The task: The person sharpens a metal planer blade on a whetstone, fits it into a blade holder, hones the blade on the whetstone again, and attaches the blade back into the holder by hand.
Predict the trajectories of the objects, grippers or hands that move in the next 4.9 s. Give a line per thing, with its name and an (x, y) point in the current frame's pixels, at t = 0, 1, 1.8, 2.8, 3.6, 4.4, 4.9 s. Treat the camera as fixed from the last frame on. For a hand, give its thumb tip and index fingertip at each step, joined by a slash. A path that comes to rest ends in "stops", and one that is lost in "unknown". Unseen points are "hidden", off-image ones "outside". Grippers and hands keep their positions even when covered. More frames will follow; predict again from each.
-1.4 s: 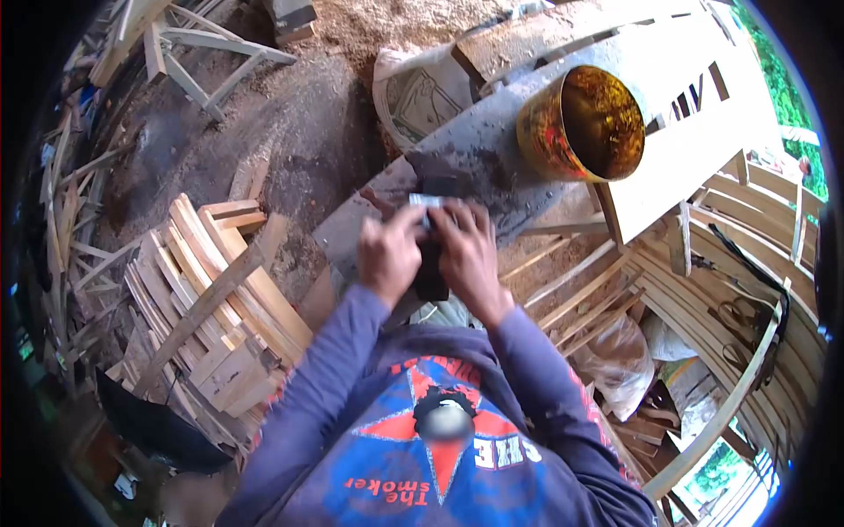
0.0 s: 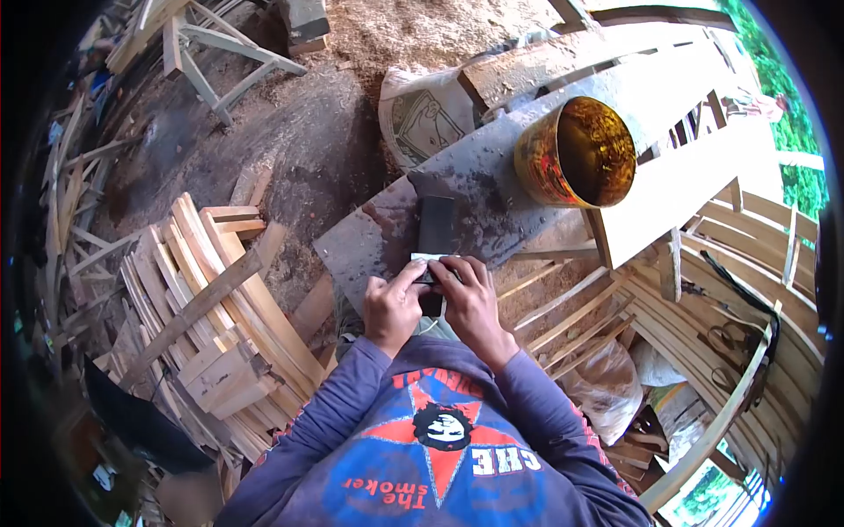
metal blade holder with planer blades: (434, 266) (423, 259) (419, 229) (432, 259) (430, 239) (416, 220) (423, 251)
left hand: (419, 286)/(422, 264) (412, 273)/(410, 251) (407, 245)/(410, 238) (420, 277)/(426, 274) (416, 257)/(419, 255) (410, 233)/(409, 232) (412, 263)/(416, 258)
right hand: (443, 287)/(434, 264) (440, 279)/(428, 249) (440, 252)/(423, 227) (449, 282)/(436, 257) (449, 272)/(439, 242) (444, 243)/(427, 214) (447, 267)/(431, 241)

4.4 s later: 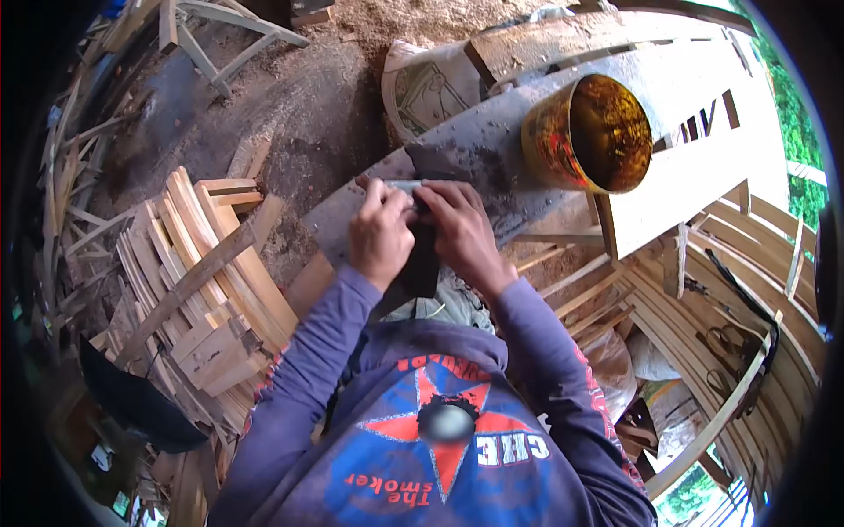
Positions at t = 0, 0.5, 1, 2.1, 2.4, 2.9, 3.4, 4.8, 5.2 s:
metal blade holder with planer blades: (411, 195) (418, 229) (421, 237) (444, 210) (449, 208) (448, 226) (494, 254) (497, 314) (492, 312)
left hand: (404, 209)/(404, 208) (406, 241)/(410, 236) (412, 256)/(412, 251) (426, 229)/(432, 220) (429, 220)/(436, 214) (437, 244)/(438, 234) (428, 232)/(433, 220) (487, 302)/(482, 303) (483, 314)/(478, 299)
right hand: (441, 221)/(423, 190) (444, 247)/(427, 218) (441, 260)/(431, 234) (455, 248)/(451, 219) (457, 250)/(456, 217) (454, 261)/(457, 228) (523, 263)/(497, 251) (520, 317)/(496, 307) (516, 314)/(490, 305)

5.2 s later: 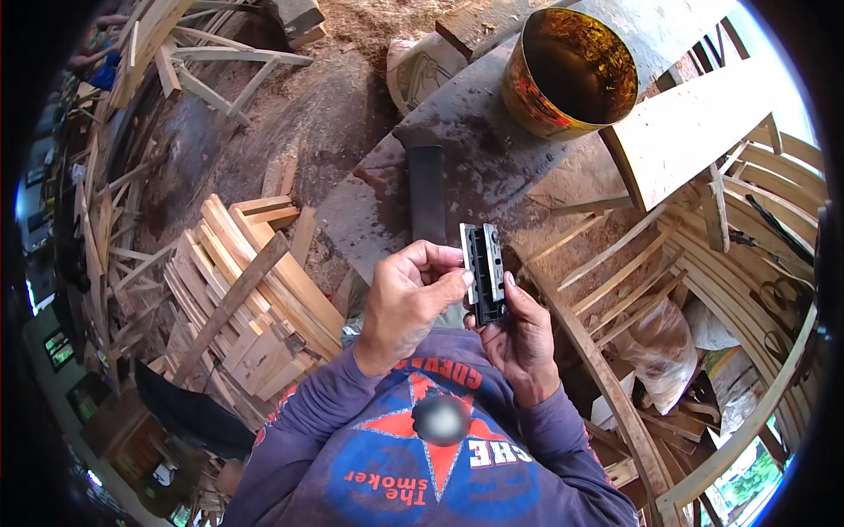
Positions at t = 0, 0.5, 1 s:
left hand: (467, 274)/(464, 259) (464, 279)/(460, 261) (464, 250)/(462, 253)

